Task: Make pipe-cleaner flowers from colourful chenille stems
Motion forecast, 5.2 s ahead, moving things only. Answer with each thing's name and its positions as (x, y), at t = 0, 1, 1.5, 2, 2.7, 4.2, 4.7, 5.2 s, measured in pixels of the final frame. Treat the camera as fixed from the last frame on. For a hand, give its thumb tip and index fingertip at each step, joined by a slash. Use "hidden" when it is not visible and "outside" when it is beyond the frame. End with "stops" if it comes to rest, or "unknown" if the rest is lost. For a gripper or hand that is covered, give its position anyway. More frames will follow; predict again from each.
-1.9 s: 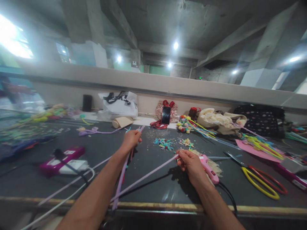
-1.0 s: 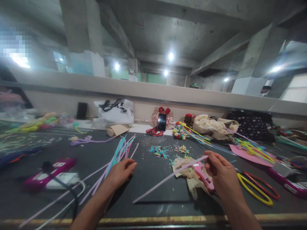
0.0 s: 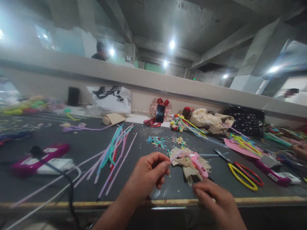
lilac pipe cleaner: (166, 167) (165, 166) (169, 171) (152, 181) (151, 183) (158, 185) (167, 174) (171, 185)
left hand: (170, 163)/(169, 165) (169, 164)/(167, 168) (171, 168)/(169, 173) (158, 157)/(159, 157) (154, 153)/(157, 152) (167, 167)/(168, 172) (170, 174)/(171, 174) (173, 185)/(174, 192)
right hand: (199, 191)/(196, 192) (181, 164)/(178, 159) (184, 168)/(181, 157) (170, 169)/(167, 165) (181, 167)/(181, 169) (168, 181)/(168, 189) (181, 195)/(173, 192) (180, 184)/(178, 190)

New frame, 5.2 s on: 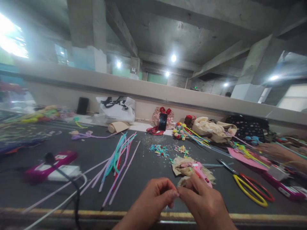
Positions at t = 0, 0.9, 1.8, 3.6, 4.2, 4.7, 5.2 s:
lilac pipe cleaner: (174, 195) (175, 188) (170, 179) hidden hidden (158, 165) (167, 176)
yellow pipe-cleaner flower: hidden hidden hidden (190, 112) (185, 127) (181, 126) (185, 128)
left hand: (177, 195)/(177, 202) (173, 189)/(174, 193) (172, 181)/(169, 187) unknown
right hand: (183, 194)/(182, 201) (181, 194)/(175, 191) (174, 191)/(171, 190) (191, 117)/(192, 116) (188, 130)/(190, 130) (183, 129)/(183, 128) (172, 184)/(171, 189)

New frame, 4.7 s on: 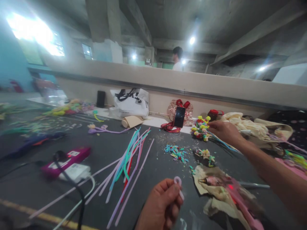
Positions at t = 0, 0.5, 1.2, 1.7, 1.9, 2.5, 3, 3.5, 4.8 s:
lilac pipe cleaner: (178, 185) (196, 217) outside outside outside outside outside outside outside
yellow pipe-cleaner flower: (206, 125) (213, 128) stops
left hand: (183, 184)/(178, 193) (203, 222)/(200, 224) outside outside outside outside outside outside (185, 227)/outside
right hand: (209, 129)/(208, 127) outside outside outside outside outside outside outside (187, 224)/outside

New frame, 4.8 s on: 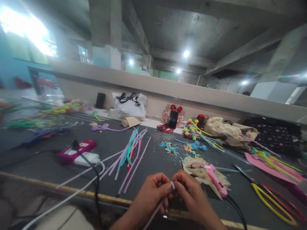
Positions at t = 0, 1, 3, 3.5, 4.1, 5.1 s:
lilac pipe cleaner: (162, 203) (182, 203) hidden (194, 211) (185, 199) (176, 194)
left hand: (174, 185)/(170, 189) (181, 205)/(176, 209) unknown
right hand: (175, 184)/(174, 192) (185, 206)/(183, 206) unknown

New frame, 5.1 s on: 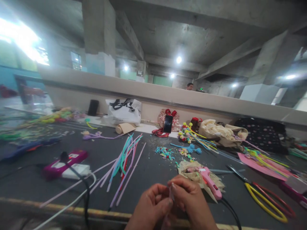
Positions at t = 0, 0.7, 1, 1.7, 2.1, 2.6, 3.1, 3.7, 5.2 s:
lilac pipe cleaner: (170, 201) (167, 206) (167, 203) (168, 198) (167, 198) (173, 195) (164, 185) (159, 190) (152, 191)
lilac pipe cleaner: (132, 171) (132, 171) (132, 171) (132, 171) (132, 171) (132, 171) (132, 171) (135, 160) (147, 189)
left hand: (174, 201)/(171, 198) (170, 198)/(165, 212) (171, 207)/(165, 218) (171, 197)/(168, 210) (169, 197)/(167, 209) (174, 205)/(172, 214) (165, 194)/(166, 207) (127, 173)/(132, 171) (148, 171)/(152, 174)
right hand: (171, 186)/(168, 189) (171, 202)/(165, 196) (173, 205)/(167, 203) (180, 198)/(173, 184) (170, 190)/(168, 197) (177, 175)/(179, 183) (162, 160)/(163, 170) (143, 157)/(145, 156) (151, 209)/(155, 217)

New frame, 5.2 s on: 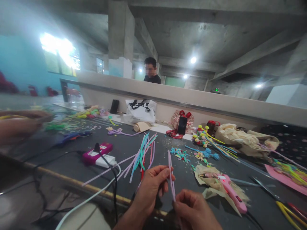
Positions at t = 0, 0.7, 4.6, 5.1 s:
lilac pipe cleaner: (173, 188) (171, 173) stops
lilac pipe cleaner: (172, 185) (178, 202) hidden hidden
left hand: (170, 168)/(173, 172) (177, 195)/(181, 202) unknown
right hand: (172, 205)/(176, 214) (193, 193)/(186, 195) unknown

